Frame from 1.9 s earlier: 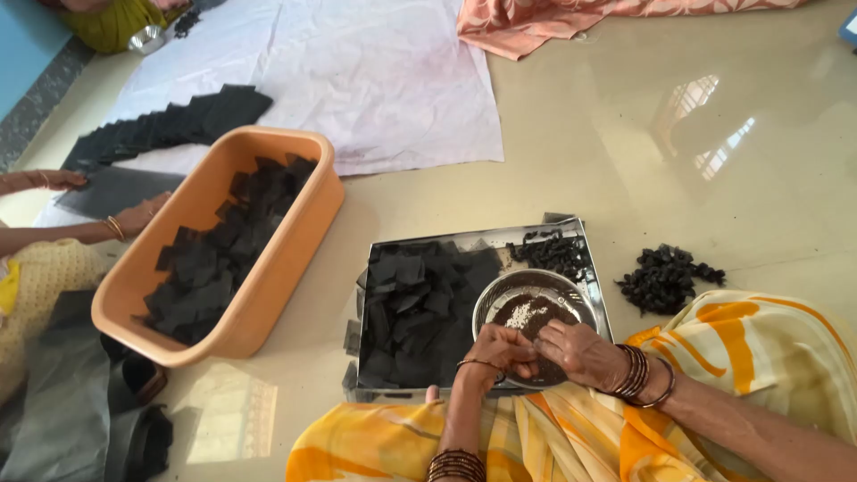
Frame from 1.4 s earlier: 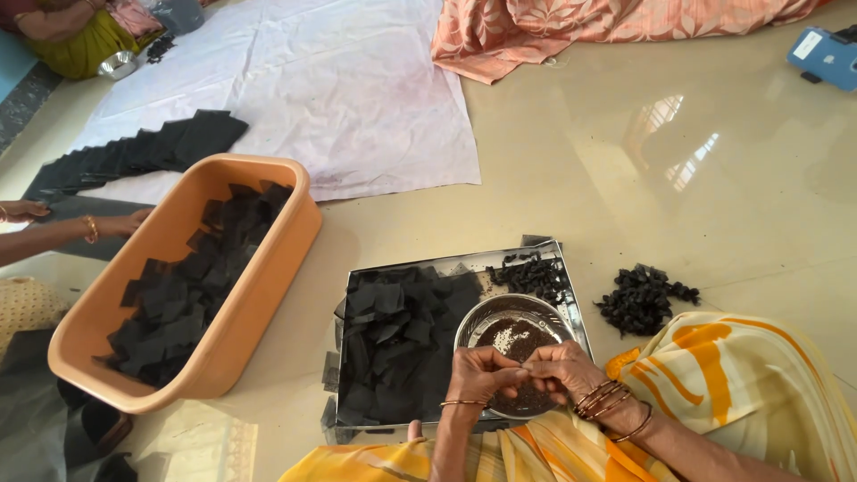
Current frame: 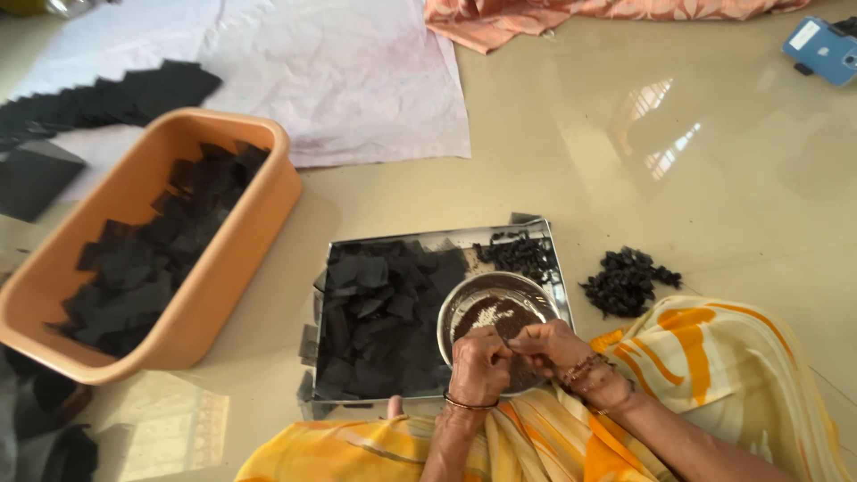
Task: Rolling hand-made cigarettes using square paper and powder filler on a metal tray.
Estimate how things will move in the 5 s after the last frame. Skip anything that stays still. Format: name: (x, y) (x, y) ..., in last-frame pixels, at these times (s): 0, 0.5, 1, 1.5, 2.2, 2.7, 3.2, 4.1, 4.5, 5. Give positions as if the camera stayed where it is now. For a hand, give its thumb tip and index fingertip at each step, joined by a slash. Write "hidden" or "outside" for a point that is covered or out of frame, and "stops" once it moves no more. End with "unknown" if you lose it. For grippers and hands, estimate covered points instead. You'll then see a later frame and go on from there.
small black rolled wrapper: (506, 341) (513, 264) (502, 254) hidden hidden hidden hidden hidden hidden hidden
left hand: (498, 355)/(503, 354) (435, 337)/(438, 327) (415, 361)/(403, 350) (407, 350)/(404, 341) (395, 336)/(394, 328) (380, 324)/(376, 313) (381, 326)/(381, 325) (413, 342)/(416, 336) (400, 305)/(393, 301) (404, 313)/(398, 306)
right hand: (511, 341)/(520, 353) (511, 258)/(515, 266) (501, 245)/(513, 253) (520, 338)/(529, 343) (510, 372)/(510, 374) (498, 360)/(497, 356) (491, 361)/(492, 357) (503, 369)/(494, 354) stops

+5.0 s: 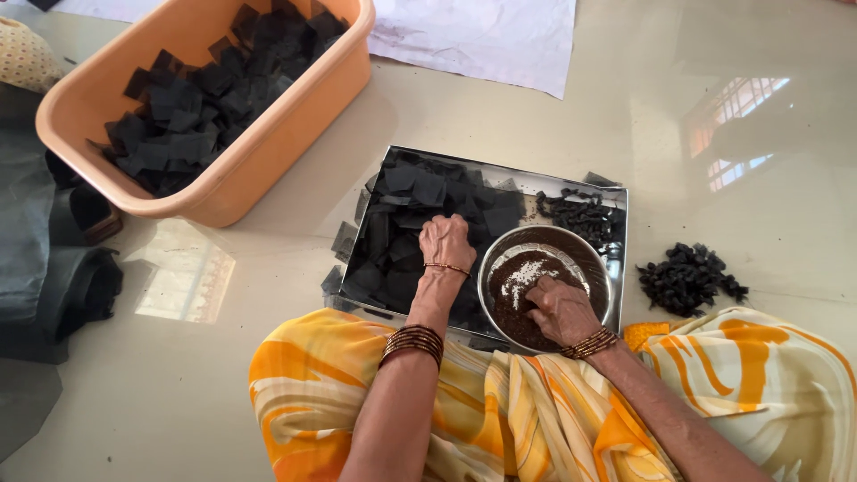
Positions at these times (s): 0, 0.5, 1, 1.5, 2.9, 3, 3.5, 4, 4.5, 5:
thin black square sheet: hidden hidden hidden hidden (451, 243) (434, 253) hidden hidden hidden hidden
left hand: (456, 236)/(453, 228) (475, 286)/(470, 280) (478, 294)/(464, 270) (473, 302)/(466, 287) (445, 253)/(437, 233) (435, 258)/(426, 248) (415, 284)/(407, 275) (402, 286)/(388, 278) (397, 286)/(382, 277) (322, 245)/(314, 235)

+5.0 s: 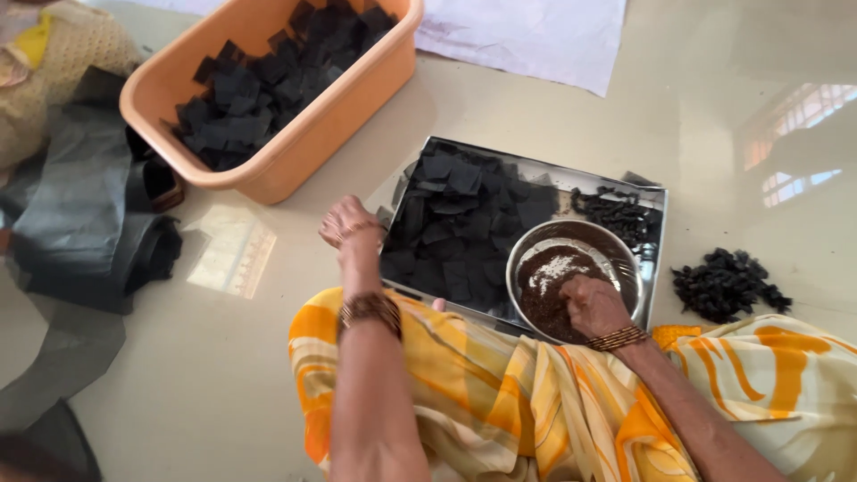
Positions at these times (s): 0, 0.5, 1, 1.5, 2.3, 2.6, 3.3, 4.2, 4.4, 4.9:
thin black square sheet: hidden hidden hidden (453, 214) (541, 227) (550, 237) (554, 254) (553, 274) (569, 276) (560, 279)
left hand: (366, 227)/(360, 218) (389, 257)/(374, 243) (386, 239)/(368, 230) (434, 218)/(430, 215) (529, 238)/(523, 221) (531, 233)/(531, 231) (538, 251)/(533, 245) (554, 282)/(554, 274) (550, 281)/(554, 272) (544, 280)/(546, 272)
right hand: (572, 305)/(565, 304) (575, 299)/(574, 295) (573, 300)/(571, 296) (552, 322)/(558, 304) (572, 295)/(569, 295) (563, 297)/(562, 299) (564, 291)/(562, 290) (559, 277)/(550, 269) (590, 266)/(578, 262) (575, 270)/(565, 276)

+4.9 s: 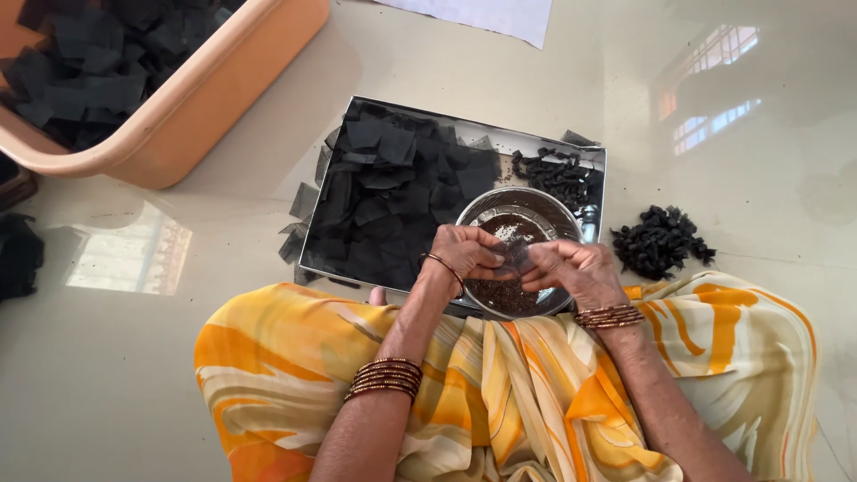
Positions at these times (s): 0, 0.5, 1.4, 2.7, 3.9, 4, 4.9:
left hand: (499, 256)/(500, 247) (497, 252)/(501, 246) (492, 255)/(499, 240) (341, 196)/(334, 183) (416, 215)/(410, 210) (420, 226)/(411, 215) (406, 208)/(403, 199)
right hand: (537, 248)/(524, 254) (539, 250)/(535, 249) (533, 250)/(531, 247) (426, 250)/(423, 243) (440, 204)/(436, 198) (432, 213)/(426, 205) (462, 217)/(461, 208)

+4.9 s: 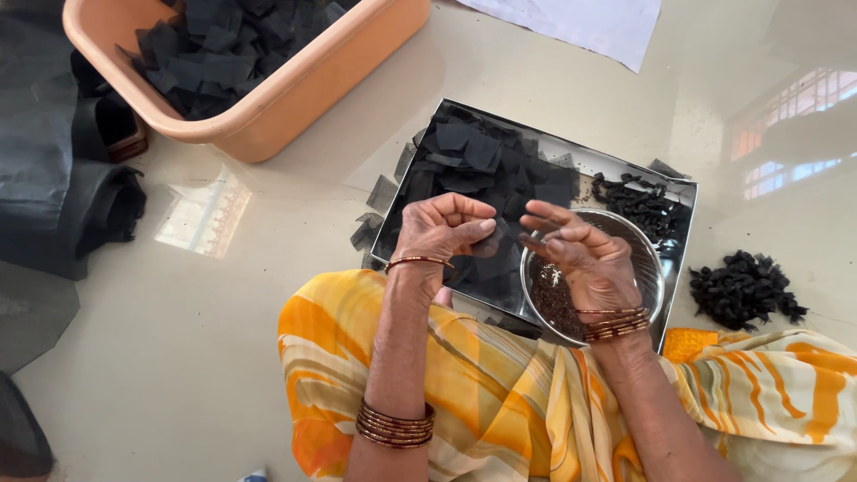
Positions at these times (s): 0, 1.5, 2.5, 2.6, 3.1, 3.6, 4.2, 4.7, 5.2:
thin black square sheet: (499, 234) (552, 249) (566, 254) (572, 252) (577, 260) (603, 268) (601, 274) (564, 246) (560, 242)
left hand: (491, 223)/(489, 214) (543, 257)/(539, 231) (554, 247)/(537, 210) (555, 246)/(544, 220) (569, 260)/(557, 218) (577, 269)/(576, 243) (583, 280)/(584, 267) (551, 232)/(547, 231) (548, 226)/(541, 229)
right hand: (555, 242)/(555, 233) (562, 313)/(556, 290) (578, 280)/(578, 281) (574, 286)/(574, 287) (583, 286)/(585, 282) (615, 254)/(615, 247) (641, 240)/(634, 247) (554, 320)/(557, 307) (563, 321)/(558, 311)

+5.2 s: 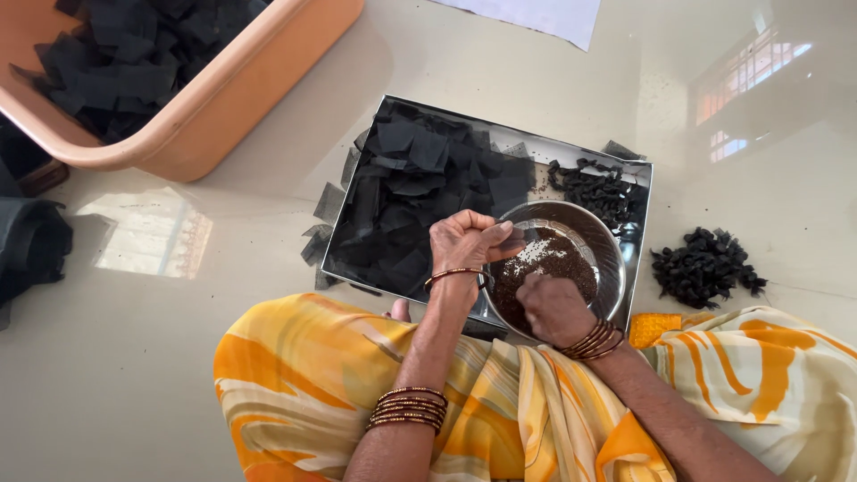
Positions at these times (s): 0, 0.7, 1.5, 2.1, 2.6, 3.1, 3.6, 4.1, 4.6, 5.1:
thin black square sheet: (521, 237) (544, 263) (554, 264) (549, 263) (548, 263) (545, 269) (547, 274) (540, 282) (539, 275) (540, 273)
left hand: (508, 222)/(500, 226) (538, 262)/(536, 260) (530, 262)/(523, 258) (533, 259)/(525, 260) (537, 262)/(531, 261) (535, 261)/(535, 257) (536, 272)/(541, 262) (531, 273)/(537, 276) (531, 274)/(531, 265) (531, 271)/(532, 268)
right hand: (533, 311)/(527, 302) (557, 267)/(552, 262) (583, 254)/(581, 249) (564, 264)/(560, 269) (564, 266)/(560, 265) (558, 267)/(555, 264) (559, 271)/(552, 259) (555, 282)/(546, 273) (549, 293)/(539, 268) (546, 278)/(542, 272)

